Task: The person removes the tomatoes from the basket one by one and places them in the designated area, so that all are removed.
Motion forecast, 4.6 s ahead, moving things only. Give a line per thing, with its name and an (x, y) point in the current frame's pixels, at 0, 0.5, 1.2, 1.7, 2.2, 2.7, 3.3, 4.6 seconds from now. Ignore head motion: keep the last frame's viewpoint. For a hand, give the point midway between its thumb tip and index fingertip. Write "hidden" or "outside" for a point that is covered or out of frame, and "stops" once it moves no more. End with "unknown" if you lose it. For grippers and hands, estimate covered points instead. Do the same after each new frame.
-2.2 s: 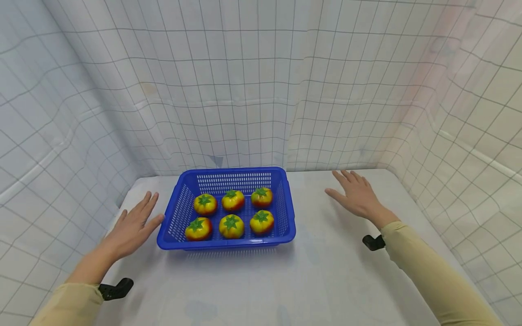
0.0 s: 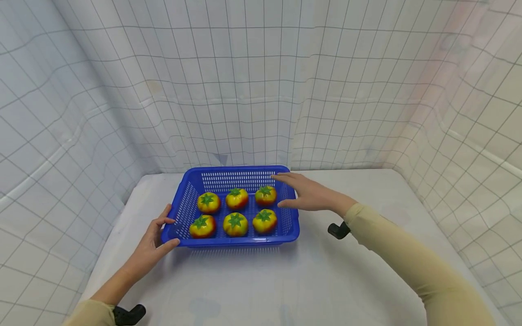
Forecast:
yellow and red tomato: (264, 221) (264, 221) (264, 221) (264, 221) (264, 221) (264, 221) (264, 223) (261, 210)
right hand: (267, 191) (259, 198) (255, 207) (253, 211) (254, 217) (258, 217) (259, 221) (254, 211)

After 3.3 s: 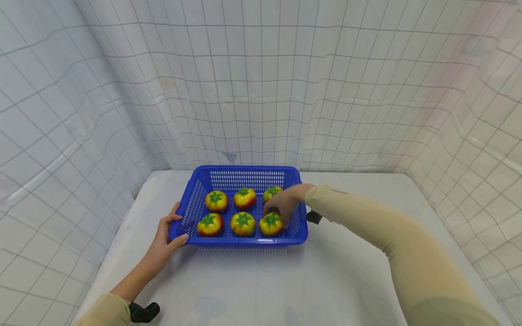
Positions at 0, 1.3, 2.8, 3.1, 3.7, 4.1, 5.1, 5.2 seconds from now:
yellow and red tomato: (272, 224) (269, 211) (334, 176) (339, 178) (339, 186) (338, 191) (333, 194) (333, 194)
right hand: (266, 222) (262, 211) (325, 176) (330, 178) (329, 186) (329, 190) (323, 193) (323, 193)

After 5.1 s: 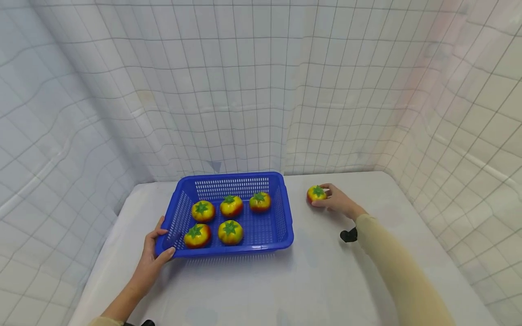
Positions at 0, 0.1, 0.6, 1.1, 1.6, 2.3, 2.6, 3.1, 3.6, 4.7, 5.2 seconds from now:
right hand: (308, 195) (308, 195) (307, 194) (307, 195) (309, 197) (308, 197) (309, 198) (309, 198) (314, 194) (269, 187) (245, 204)

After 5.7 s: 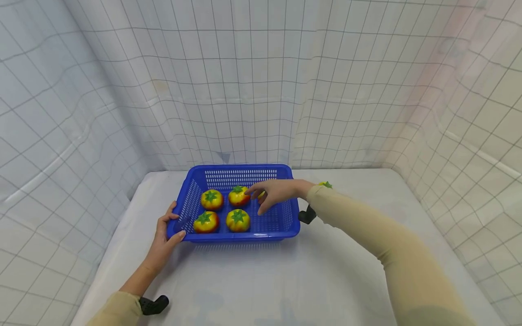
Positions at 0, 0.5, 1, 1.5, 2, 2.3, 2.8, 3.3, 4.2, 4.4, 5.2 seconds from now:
yellow and red tomato: (238, 221) (238, 221) (238, 221) (238, 221) (237, 221) (237, 221) (236, 222) (238, 215) (257, 191) (265, 189) (297, 175)
right hand: (244, 203) (238, 210) (235, 215) (231, 219) (231, 219) (230, 220) (228, 220) (230, 214) (250, 190) (257, 186) (290, 175)

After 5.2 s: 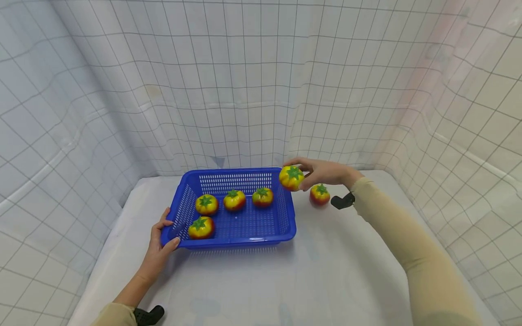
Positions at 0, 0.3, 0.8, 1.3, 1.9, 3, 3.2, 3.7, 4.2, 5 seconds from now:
yellow and red tomato: (291, 177) (304, 175) (323, 174) (337, 179) (347, 186) (345, 194) stops
right hand: (284, 178) (296, 175) (315, 174) (329, 178) (339, 184) (336, 193) (336, 193) (336, 193) (336, 193) (352, 186)

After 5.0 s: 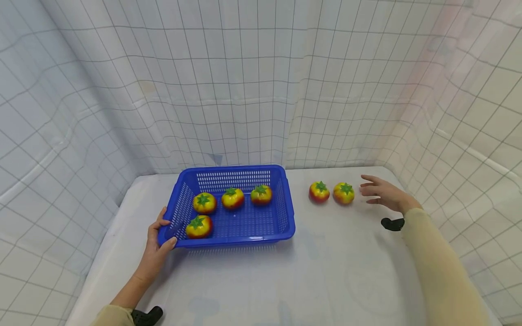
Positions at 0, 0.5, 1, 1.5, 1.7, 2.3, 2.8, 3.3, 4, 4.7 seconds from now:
right hand: (352, 183) (345, 168) (303, 168) (265, 178) (253, 184) (223, 201) (210, 213) (204, 220) (200, 221) (196, 225)

